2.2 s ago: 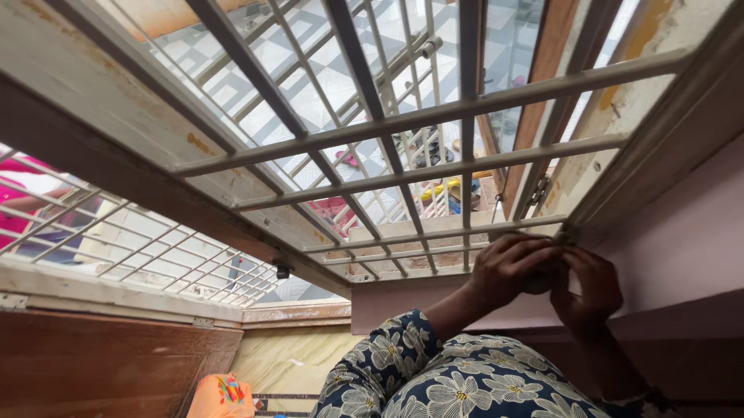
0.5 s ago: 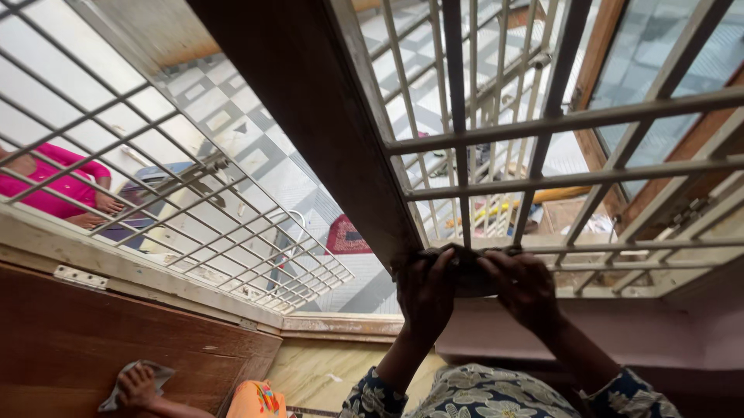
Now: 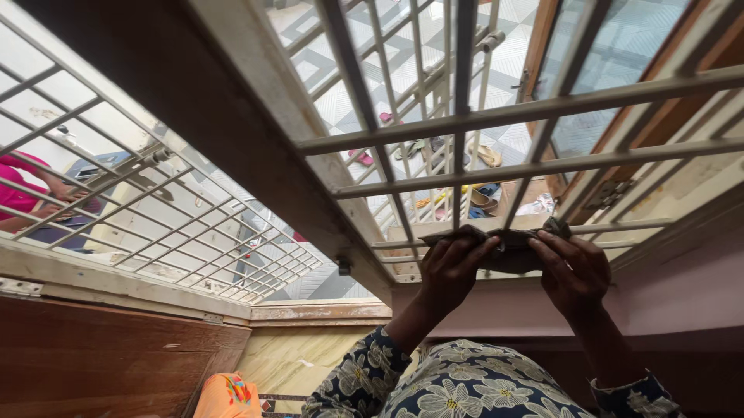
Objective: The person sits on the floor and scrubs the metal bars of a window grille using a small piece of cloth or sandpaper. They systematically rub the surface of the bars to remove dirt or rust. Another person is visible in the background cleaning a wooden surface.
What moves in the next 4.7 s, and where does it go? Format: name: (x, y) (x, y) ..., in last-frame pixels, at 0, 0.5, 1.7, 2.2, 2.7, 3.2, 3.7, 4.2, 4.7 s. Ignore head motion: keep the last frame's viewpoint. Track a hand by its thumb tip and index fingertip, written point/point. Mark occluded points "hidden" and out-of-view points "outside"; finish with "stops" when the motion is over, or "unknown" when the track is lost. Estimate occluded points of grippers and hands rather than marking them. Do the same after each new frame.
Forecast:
dark grey scrubbing cloth: (509, 250) (627, 233) (419, 252) (413, 263) (374, 226) (399, 210) (448, 244) (380, 214) (403, 228)
left hand: (475, 253)/(495, 237) (590, 237)/(622, 224) (414, 313)/(415, 298) (300, 191)/(301, 169) (529, 327)/(563, 307) (478, 240)/(493, 214) (459, 280)/(431, 253) (386, 247)/(347, 213) (399, 235)/(386, 214)
right hand: (545, 245)/(534, 239) (653, 236)/(650, 226) (439, 242)/(433, 230) (395, 237)/(398, 214) (372, 209)/(385, 186) (387, 230)/(387, 212) (455, 262)/(467, 227) (400, 227)/(405, 185) (409, 250)/(406, 217)

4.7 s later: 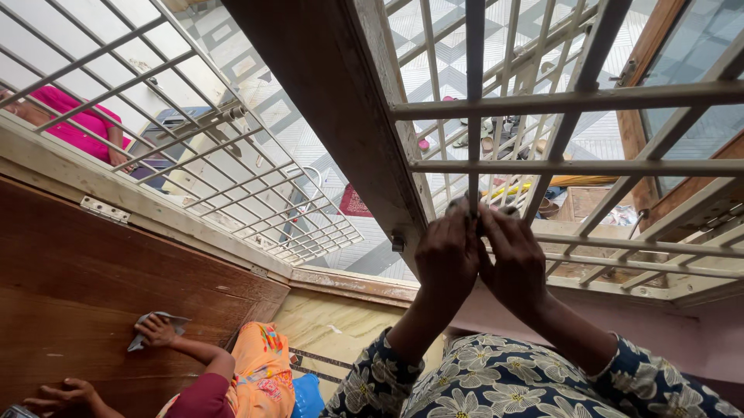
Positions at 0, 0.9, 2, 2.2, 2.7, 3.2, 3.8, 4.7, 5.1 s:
dark grey scrubbing cloth: (477, 214) (554, 201) (636, 193) (624, 199) (589, 228) (701, 219) outside (712, 236) (659, 250)
left hand: (472, 220)/(462, 197) (525, 215)/(512, 179) (649, 219)/(627, 167) (628, 198)/(618, 168) (597, 250)/(590, 213) (722, 248)/(685, 198) outside/(736, 145) (668, 243)/(664, 208) (604, 267)/(596, 258)
right hand: (477, 238)/(483, 203) (554, 229)/(590, 193) (642, 218)/(690, 185) (620, 201)/(649, 173) (599, 243)/(612, 221) (737, 245)/outside outside (720, 242)/outside (656, 268)/(665, 254)

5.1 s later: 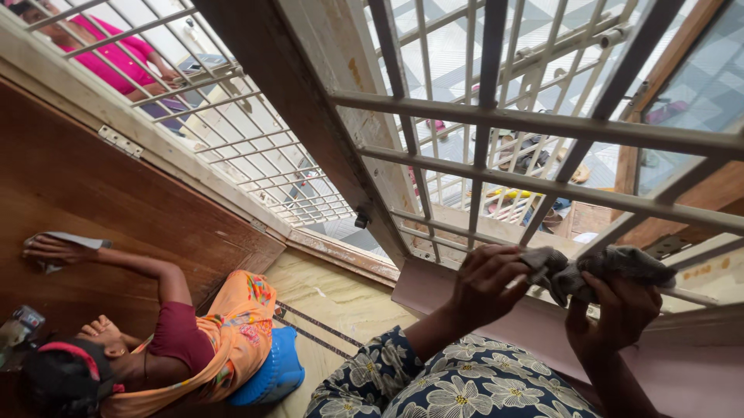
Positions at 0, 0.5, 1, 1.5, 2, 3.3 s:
dark grey scrubbing cloth: (587, 273) (471, 241) (537, 255) (621, 307) (458, 250) (544, 275)
left hand: (533, 278)/(526, 267) (421, 232)/(411, 228) (512, 258)/(522, 251) (593, 325)/(610, 323) (416, 256)/(431, 248) (507, 274)/(524, 267)
right hand: (583, 290)/(594, 278) (478, 254)/(480, 239) (544, 272)/(542, 263) (620, 324)/(629, 315) (472, 269)/(465, 254) (557, 303)/(560, 292)

